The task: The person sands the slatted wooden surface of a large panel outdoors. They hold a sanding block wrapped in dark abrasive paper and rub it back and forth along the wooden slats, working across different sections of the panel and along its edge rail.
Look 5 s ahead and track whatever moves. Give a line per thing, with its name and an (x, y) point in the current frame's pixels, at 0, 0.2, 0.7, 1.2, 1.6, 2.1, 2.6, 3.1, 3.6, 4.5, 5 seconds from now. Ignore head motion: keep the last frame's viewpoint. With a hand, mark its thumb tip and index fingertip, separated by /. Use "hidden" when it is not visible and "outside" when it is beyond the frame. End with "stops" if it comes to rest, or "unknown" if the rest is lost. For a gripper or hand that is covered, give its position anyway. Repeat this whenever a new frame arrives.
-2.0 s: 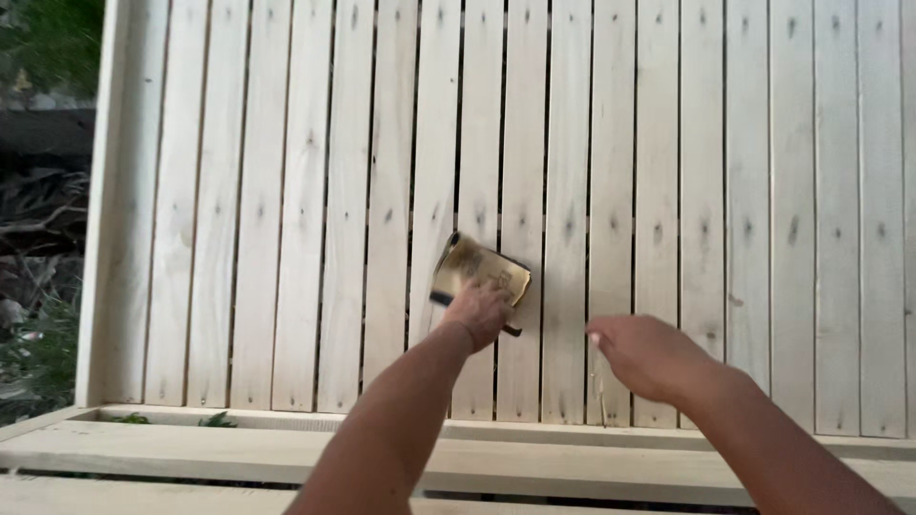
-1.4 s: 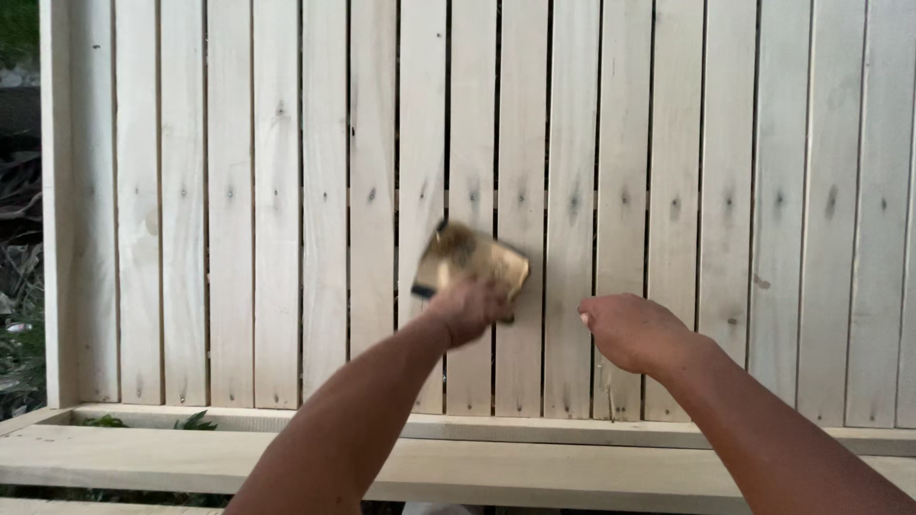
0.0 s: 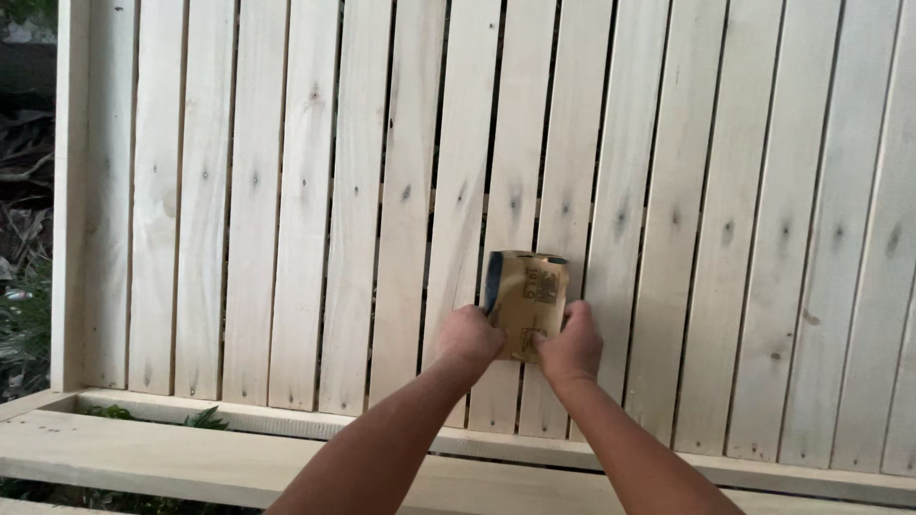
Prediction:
folded black and tan sandpaper: (524, 305) (525, 302) (533, 281) (526, 299) (533, 278) (540, 276) (563, 305) (559, 294) (546, 290) (534, 347) (530, 340)
left hand: (507, 335)/(488, 330) (509, 324)/(494, 324) (517, 301)/(513, 301) (512, 336)/(516, 331) (521, 317)/(516, 325) (568, 293)/(529, 329) (494, 304)/(491, 300) (532, 356)/(542, 349) (487, 306)/(491, 291) (490, 300)/(496, 290) (489, 298)/(496, 287)
right hand: (534, 332)/(562, 315) (540, 318)/(566, 312) (534, 321)/(547, 313) (523, 339)/(530, 340) (523, 322)/(531, 326) (490, 351)/(513, 342) (533, 339)/(544, 344) (526, 345)/(569, 340) (528, 333)/(542, 333) (518, 379)/(534, 392) (513, 380)/(529, 386)

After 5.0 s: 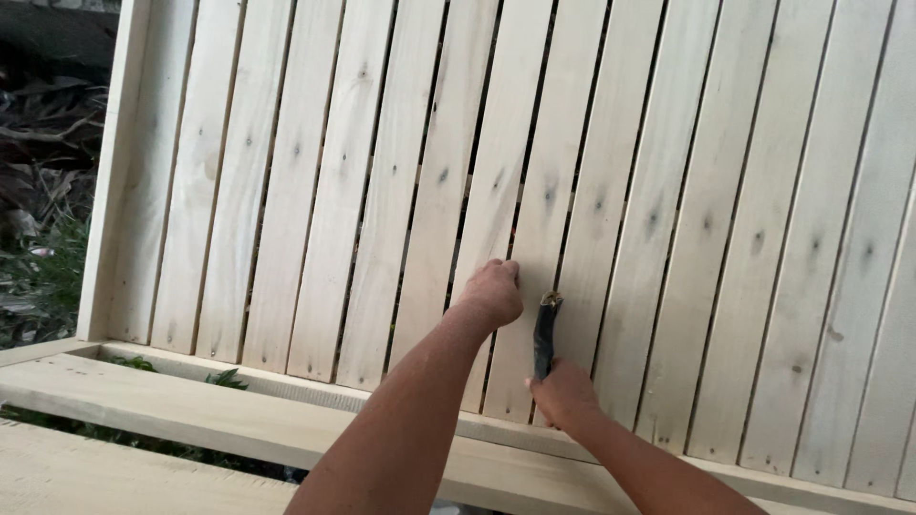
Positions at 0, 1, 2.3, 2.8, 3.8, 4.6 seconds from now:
folded black and tan sandpaper: (545, 338) (548, 337) (636, 344) outside outside outside
left hand: (510, 290)/(517, 281) (537, 311)/(548, 262) (584, 375)/(586, 371) outside outside outside
right hand: (525, 376)/(541, 384) (553, 391)/(571, 382) (638, 363)/(635, 340) (776, 403)/(756, 398) (773, 405)/(740, 401) (763, 413)/(736, 412)

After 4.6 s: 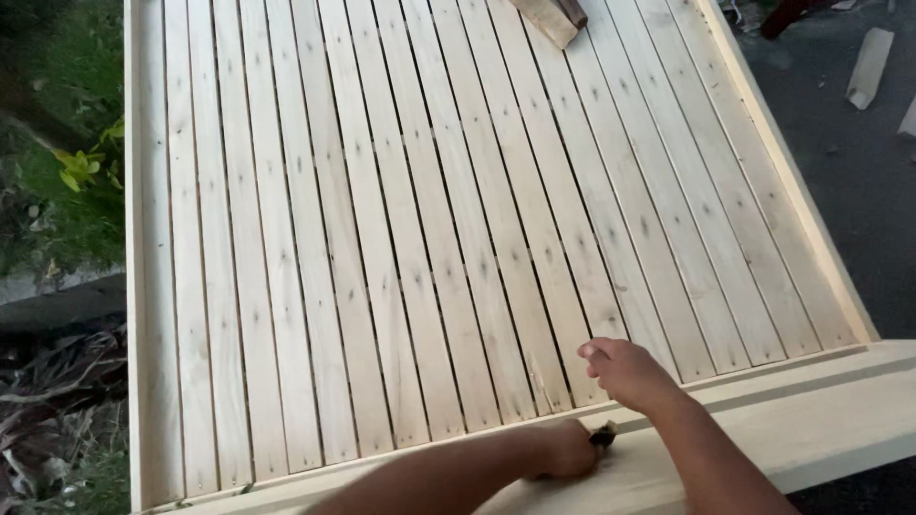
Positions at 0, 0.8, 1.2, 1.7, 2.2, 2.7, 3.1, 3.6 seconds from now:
folded black and tan sandpaper: (600, 438) (626, 446) (645, 427) (670, 429) (612, 440) (563, 450) (582, 439) (547, 443)
left hand: (605, 455)/(576, 465) (632, 456)/(603, 462) (650, 445)/(621, 447) (672, 450)/(641, 451) (611, 455)/(579, 457) (559, 466)/(533, 464) (580, 458)/(556, 456) (545, 460)/(523, 456)
right hand: (590, 354)/(585, 362) (658, 341)/(661, 355) (652, 344)/(658, 360) (648, 346)/(654, 362) (646, 344)/(646, 353) (657, 338)/(657, 350) (629, 343)/(640, 355) (584, 363)/(593, 374)

